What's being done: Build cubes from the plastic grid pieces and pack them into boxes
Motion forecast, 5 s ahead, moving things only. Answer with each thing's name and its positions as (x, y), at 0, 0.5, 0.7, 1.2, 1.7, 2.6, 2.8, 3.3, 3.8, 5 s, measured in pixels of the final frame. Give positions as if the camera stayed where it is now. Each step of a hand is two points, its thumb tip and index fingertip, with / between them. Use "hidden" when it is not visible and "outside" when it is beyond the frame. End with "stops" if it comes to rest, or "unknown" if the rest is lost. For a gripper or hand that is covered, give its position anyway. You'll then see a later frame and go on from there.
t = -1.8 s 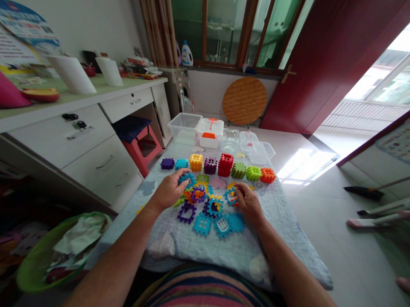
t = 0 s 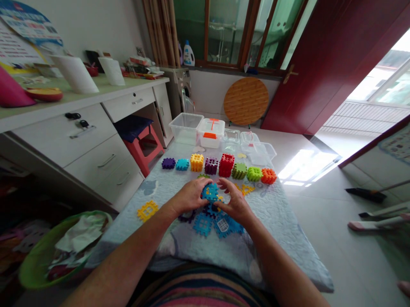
light blue square grid piece: (209, 192) (212, 193) (212, 195) (208, 191) (182, 160) stops
light blue square grid piece: (213, 194) (213, 195) (213, 197) (209, 193) (183, 162) hidden hidden hidden hidden hidden
light blue open frame piece: (215, 206) (215, 206) (215, 206) (215, 206) (215, 206) (215, 206) (215, 206) (223, 203) (228, 196) (228, 198)
purple open frame piece: (199, 194) (199, 194) (199, 194) (199, 194) (199, 194) (199, 194) (199, 194) (202, 195) (193, 183) (185, 185)
left hand: (209, 200)/(216, 185) (210, 201)/(216, 188) (210, 201)/(217, 189) (204, 198)/(210, 185) (179, 167)/(184, 157) (187, 169)/(189, 151) (197, 189)/(202, 177) (204, 202)/(209, 183) (198, 192)/(199, 184) (208, 187)/(214, 187)
right hand: (215, 202)/(218, 179) (214, 201)/(215, 183) (213, 203)/(214, 186) (217, 201)/(219, 184) (230, 193)/(229, 183) (227, 199)/(224, 189) (220, 205)/(218, 195) (227, 200)/(220, 193) (231, 196)/(225, 188) (231, 196)/(226, 189)

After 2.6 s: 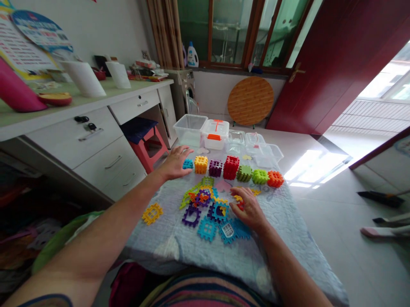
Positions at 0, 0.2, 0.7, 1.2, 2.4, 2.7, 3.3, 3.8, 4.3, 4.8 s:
light blue open frame piece: (220, 211) (220, 211) (228, 207) (233, 200) (233, 202) (231, 201) (220, 202) (221, 199) (224, 200) (229, 205)
purple open frame piece: (203, 198) (203, 198) (206, 199) (197, 186) (190, 188) stops
left hand: (191, 171)/(193, 153) (201, 192)/(206, 180) (208, 206)/(213, 186) (202, 195)/(203, 187) (212, 190)/(218, 190) (210, 209)/(215, 194) (206, 209)/(215, 189) (211, 208)/(219, 187) (212, 205)/(216, 186) (217, 208)/(219, 188)
right hand: (231, 203)/(229, 192) (225, 209)/(222, 199) (232, 204)/(225, 197) (236, 200)/(230, 192) (236, 200)/(231, 192) (234, 200)/(230, 196) (220, 211)/(221, 194) (227, 204)/(225, 199) (227, 200)/(224, 194) (229, 212)/(227, 194)

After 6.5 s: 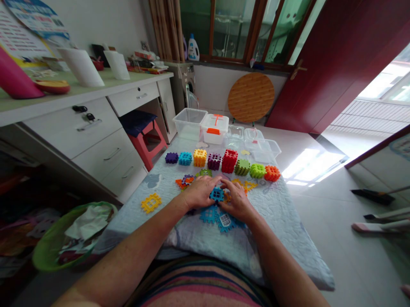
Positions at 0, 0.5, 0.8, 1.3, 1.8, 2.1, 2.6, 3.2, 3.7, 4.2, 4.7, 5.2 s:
light blue open frame piece: (217, 196) (218, 196) (217, 196) (186, 163) (185, 157) (186, 156) hidden hidden hidden hidden hidden hidden
light blue window grid piece: (217, 194) (217, 194) (216, 194) (185, 160) (185, 154) stops
light blue square grid piece: (208, 214) (208, 214) (208, 214) (208, 214) (208, 214) (208, 214) (208, 214) (208, 214) (211, 211) (213, 194) (213, 203) (210, 200)
solid purple square piece: (213, 198) (213, 198) (213, 198) (213, 198) (213, 198) (213, 198) (213, 198) (213, 198) (213, 198) (218, 193) (224, 185) (222, 188)
left hand: (214, 200)/(223, 181) (215, 201)/(225, 178) (215, 201)/(225, 177) (187, 171)/(191, 153) (182, 159)/(190, 148) (183, 162)/(192, 149) (186, 162)/(189, 148) (191, 206)/(198, 198) (208, 219)/(210, 213) (211, 187)/(215, 189) (213, 193)/(218, 192) (228, 235)/(228, 214)
right hand: (221, 201)/(219, 181) (222, 202)/(219, 181) (224, 199)/(222, 179) (231, 193)/(231, 177) (231, 194)/(230, 178) (231, 194)/(230, 179) (232, 194)/(230, 179) (230, 196)/(225, 188) (230, 195)/(226, 189) (221, 203)/(219, 188) (231, 189)/(225, 184) (234, 192)/(228, 186)

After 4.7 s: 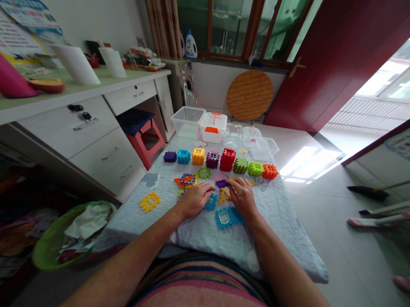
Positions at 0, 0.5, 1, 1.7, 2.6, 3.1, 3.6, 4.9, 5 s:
light blue square grid piece: (211, 201) (208, 198) (212, 201) (208, 202) (213, 192) (214, 194) (214, 193) (183, 151) (184, 151)
blue piece with white window: (224, 217) (224, 215) (218, 191) (218, 189) (215, 189) (216, 192) (216, 191) (183, 148) (184, 147)
left hand: (212, 191)/(216, 190) (227, 232)/(227, 212) (219, 194)/(221, 193) (208, 210)/(213, 190) (215, 199)/(217, 184) (218, 202)/(216, 186) (219, 201)/(214, 186) (181, 157)/(184, 147) (181, 157)/(185, 147)
right hand: (229, 187)/(224, 182) (232, 190)/(226, 185) (225, 197)/(220, 189) (226, 198)/(219, 180) (230, 195)/(226, 177) stops

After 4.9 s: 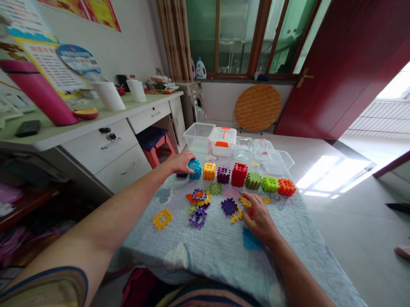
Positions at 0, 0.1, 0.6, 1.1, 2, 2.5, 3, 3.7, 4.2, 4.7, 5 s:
solid light blue square piece: (252, 239) (252, 239) (252, 239) (253, 238) (228, 211) (227, 212) (225, 210) (195, 162) stops
left hand: (193, 172)/(195, 162) (193, 172)/(196, 162) (194, 172)/(198, 158) (249, 255)/(251, 238) (226, 209)/(231, 200) (232, 221)/(232, 200) (226, 217)/(228, 198) (190, 167)/(199, 159) (193, 167)/(200, 158) (200, 200)/(206, 189) (202, 195)/(205, 182)
right hand: (245, 212)/(241, 195) (245, 212)/(241, 195) (247, 210)/(243, 194) (255, 204)/(251, 193) (247, 209)/(241, 200) (235, 218)/(231, 202) (244, 209)/(241, 195) (250, 205)/(248, 194) (250, 206)/(247, 195) stops

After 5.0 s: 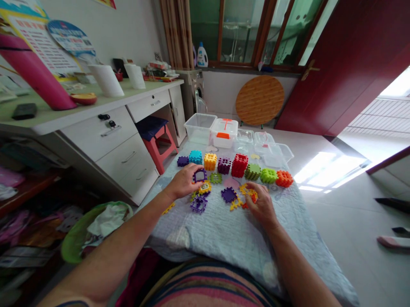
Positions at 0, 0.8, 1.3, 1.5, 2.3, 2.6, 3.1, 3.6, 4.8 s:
solid purple square piece: (229, 194) (230, 197) (232, 196) (239, 190) (232, 200) (230, 199) (222, 202) stops
purple open frame piece: (199, 176) (221, 204) stops
purple open frame piece: (199, 204) (199, 205) (203, 204) (206, 200) (202, 205) (204, 207) (205, 206) (223, 200) (224, 201)
left hand: (203, 183)/(206, 171) (199, 211)/(210, 197) (205, 207)/(213, 193) (202, 203)/(212, 196) (201, 212)/(207, 198) (202, 211)/(207, 199) (203, 214)/(211, 199) (222, 208)/(227, 193) (224, 213)/(224, 197)
right hand: (247, 195)/(244, 186) (242, 207)/(232, 201) (241, 198)/(236, 197) (247, 192)/(242, 191) (234, 209)/(232, 192) (233, 209)/(230, 193) (231, 206)/(229, 190) (240, 198)/(238, 187) (242, 198)/(239, 188)

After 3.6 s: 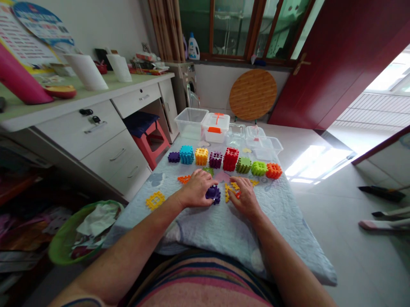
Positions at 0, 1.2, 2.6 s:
solid purple square piece: (214, 195) (214, 196) (177, 167)
purple open frame piece: (214, 198) (214, 198) (177, 168)
purple open frame piece: (211, 193) (213, 194) (176, 164)
left hand: (213, 201)/(217, 187) (216, 206)/(216, 191) (178, 175)/(179, 164)

